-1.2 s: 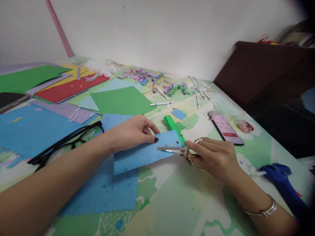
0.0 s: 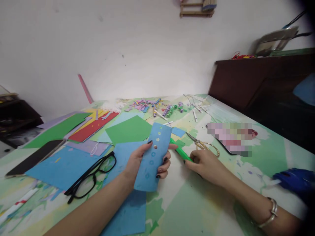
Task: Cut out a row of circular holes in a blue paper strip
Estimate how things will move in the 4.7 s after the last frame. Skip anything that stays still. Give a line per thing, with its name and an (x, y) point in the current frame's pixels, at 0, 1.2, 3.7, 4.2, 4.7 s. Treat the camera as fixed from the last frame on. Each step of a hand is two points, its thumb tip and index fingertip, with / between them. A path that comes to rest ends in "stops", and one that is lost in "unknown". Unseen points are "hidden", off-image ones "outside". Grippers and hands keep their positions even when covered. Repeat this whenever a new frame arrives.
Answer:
blue paper strip with holes: (154, 156) (184, 182) hidden (181, 176) (182, 178)
green utility knife: (180, 151) (201, 144) (186, 153) (191, 154) (198, 155)
left hand: (155, 142)/(176, 147) (180, 212)/(187, 198) unknown
right hand: (187, 160)/(198, 167) (182, 162)/(181, 156) (183, 171)/(180, 172) (181, 171)/(182, 174) (182, 172)/(181, 174)

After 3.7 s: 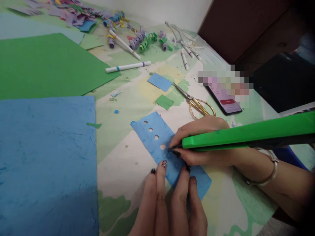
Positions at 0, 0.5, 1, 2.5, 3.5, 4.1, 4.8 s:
green utility knife: (246, 135) (252, 135) (268, 133) (265, 138) (260, 122) (265, 128) (263, 116)
right hand: (174, 150)/(169, 151) (172, 150)/(171, 152) (176, 155)/(171, 157) (173, 155)/(173, 155) (178, 154)/(176, 155) (177, 153)/(174, 155) (180, 152)/(175, 150)

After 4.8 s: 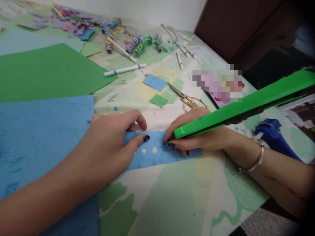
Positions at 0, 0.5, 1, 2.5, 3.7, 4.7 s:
blue paper strip with holes: (161, 148) (160, 150) hidden (160, 160) (159, 161) (161, 160)
green utility knife: (241, 108) (244, 133) (243, 108) (244, 107) (239, 110) (243, 128)
left hand: (145, 133)/(144, 131) (142, 141)/(142, 143) unknown
right hand: (170, 145)/(167, 143) (170, 146)/(165, 146) (171, 145)/(168, 145) (171, 145)/(172, 149) (170, 146)/(169, 145) (170, 147)/(167, 145)

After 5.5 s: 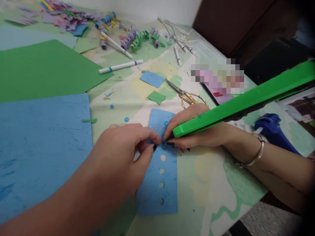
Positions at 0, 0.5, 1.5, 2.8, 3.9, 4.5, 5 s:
blue paper strip with holes: (162, 158) (162, 158) (163, 158) (170, 157) (171, 153) stops
left hand: (151, 143)/(160, 147) (150, 144)/(160, 147) (151, 146)/(163, 148) (153, 138)/(157, 124) (145, 129)/(156, 130) (141, 130)/(157, 132) (141, 129)/(158, 133)
right hand: (170, 143)/(166, 142) (169, 142)/(165, 143) (171, 142)/(168, 142) (173, 143)/(167, 142) (175, 145)/(167, 142) stops

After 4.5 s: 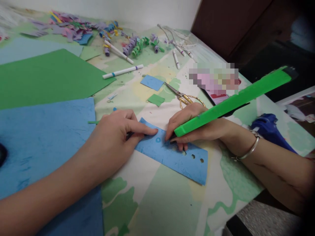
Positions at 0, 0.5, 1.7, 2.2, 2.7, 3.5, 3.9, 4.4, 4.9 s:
green utility knife: (232, 104) (232, 102) (232, 102) (233, 101) (232, 102) (234, 101) (234, 100) (242, 104) (231, 102)
left hand: (142, 130)/(157, 132) (141, 129)/(158, 133) (141, 129)/(157, 133) (141, 129)/(157, 134) (158, 145)/(162, 131) (157, 148)/(162, 135) (157, 146)/(162, 134) (166, 154)/(157, 145) (165, 173)/(169, 158)

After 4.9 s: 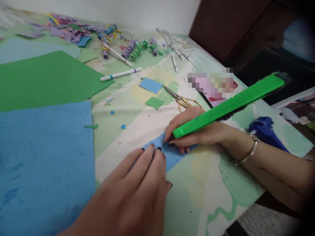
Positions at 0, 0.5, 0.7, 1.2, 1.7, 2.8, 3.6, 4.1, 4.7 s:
green utility knife: (229, 107) (232, 108) (233, 104) (238, 108) (236, 115) (244, 123) (249, 146) (246, 145) (252, 165)
left hand: (163, 179)/(167, 163) (167, 184)/(166, 163) (167, 183)/(167, 163) (165, 181)/(166, 161) (161, 181)/(164, 169) (159, 167)/(160, 148) (162, 174)/(161, 158) (160, 174)/(160, 160) (157, 175)/(159, 163)
right hand: (171, 145)/(167, 143) (172, 145)/(168, 143) (172, 143)/(168, 142) (171, 144)/(167, 143) (170, 143)/(170, 144) (171, 145)/(168, 144) (171, 145)/(178, 150) (172, 145)/(180, 150) (174, 145)/(181, 153)

